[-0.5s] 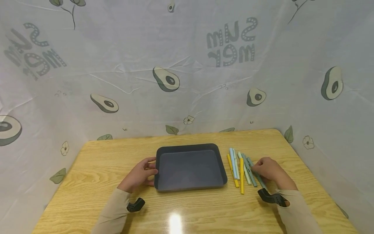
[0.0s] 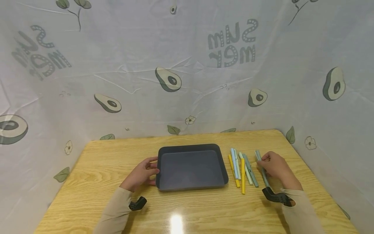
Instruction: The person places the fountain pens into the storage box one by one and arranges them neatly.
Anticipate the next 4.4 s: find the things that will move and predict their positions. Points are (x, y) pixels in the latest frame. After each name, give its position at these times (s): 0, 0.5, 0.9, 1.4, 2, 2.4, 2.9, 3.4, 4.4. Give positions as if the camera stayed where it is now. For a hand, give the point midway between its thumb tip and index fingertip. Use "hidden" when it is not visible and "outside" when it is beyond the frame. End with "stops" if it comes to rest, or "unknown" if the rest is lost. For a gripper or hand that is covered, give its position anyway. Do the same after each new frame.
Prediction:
gray-green fountain pen: (262, 169) (262, 157) (259, 153) (251, 151) (232, 151) (216, 152) (192, 158) (177, 165) (168, 168)
right hand: (264, 161) (264, 149) (262, 145) (254, 142) (235, 143) (218, 143) (194, 150) (179, 157) (171, 160)

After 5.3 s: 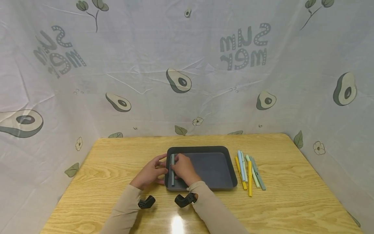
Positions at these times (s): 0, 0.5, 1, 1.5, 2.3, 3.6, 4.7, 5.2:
gray-green fountain pen: (258, 173) (258, 173) (258, 173) (258, 173) (259, 172) (263, 171) (263, 172) (265, 167)
right hand: (176, 163) (179, 161) (230, 152) (261, 164) (260, 165) (264, 165) (265, 167) (267, 160)

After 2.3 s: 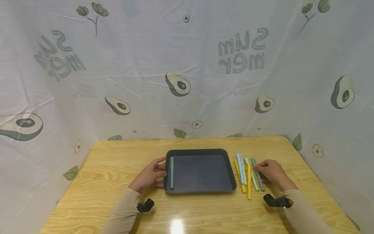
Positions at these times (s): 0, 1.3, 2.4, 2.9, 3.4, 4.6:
gray-green fountain pen: (258, 174) (262, 174) (262, 175) (264, 170) (264, 166) (232, 162)
right hand: (259, 168) (263, 168) (264, 170) (266, 163) (267, 160) (234, 155)

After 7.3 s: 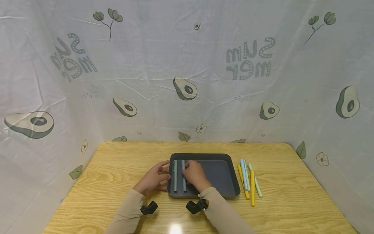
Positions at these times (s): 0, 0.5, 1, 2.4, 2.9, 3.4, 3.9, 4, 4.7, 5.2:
pale green fountain pen: (256, 180) (256, 180) (256, 180) (255, 180) (257, 180) (260, 179) (266, 175) (266, 175) (267, 171) (258, 169)
right hand: (187, 169) (186, 169) (201, 165) (259, 175) (260, 177) (261, 175) (267, 169) (268, 167) (269, 164) (260, 162)

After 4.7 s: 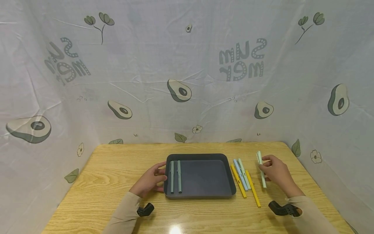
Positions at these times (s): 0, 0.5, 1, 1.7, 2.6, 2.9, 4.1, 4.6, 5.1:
pale green fountain pen: (262, 170) (254, 168) (234, 170) (212, 173) (190, 177) stops
right hand: (264, 163) (256, 161) (236, 163) (214, 167) (192, 171) (191, 170) (190, 170) (191, 171) (214, 164)

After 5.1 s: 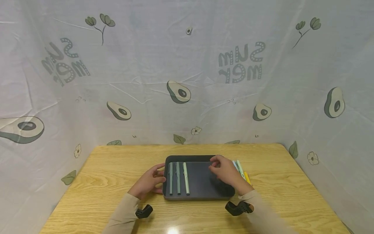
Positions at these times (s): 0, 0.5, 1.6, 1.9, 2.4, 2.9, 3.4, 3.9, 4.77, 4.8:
yellow fountain pen: (248, 179) (248, 179) (256, 187) (259, 186) (260, 185) (262, 184) (263, 184) (262, 179) (261, 172) (261, 172)
right hand: (213, 165) (244, 167) (255, 176) (259, 175) (259, 175) (260, 177) (262, 177) (262, 173) stops

